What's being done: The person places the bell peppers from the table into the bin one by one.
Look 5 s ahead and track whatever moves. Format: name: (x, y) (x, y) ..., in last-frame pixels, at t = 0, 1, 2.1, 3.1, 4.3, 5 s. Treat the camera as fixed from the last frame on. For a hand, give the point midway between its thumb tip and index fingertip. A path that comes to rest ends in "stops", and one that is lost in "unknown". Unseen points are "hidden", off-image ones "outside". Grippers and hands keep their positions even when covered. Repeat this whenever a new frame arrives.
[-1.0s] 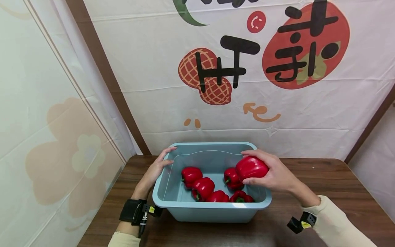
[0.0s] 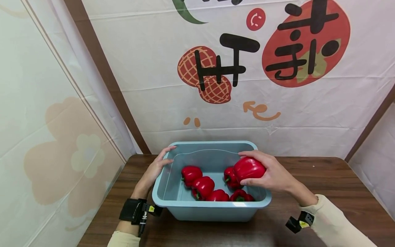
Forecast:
red bell pepper: (249, 169) (245, 172) (240, 174) (238, 177) (238, 179) (237, 180)
right hand: (233, 168) (229, 171) (225, 174) (223, 177) stops

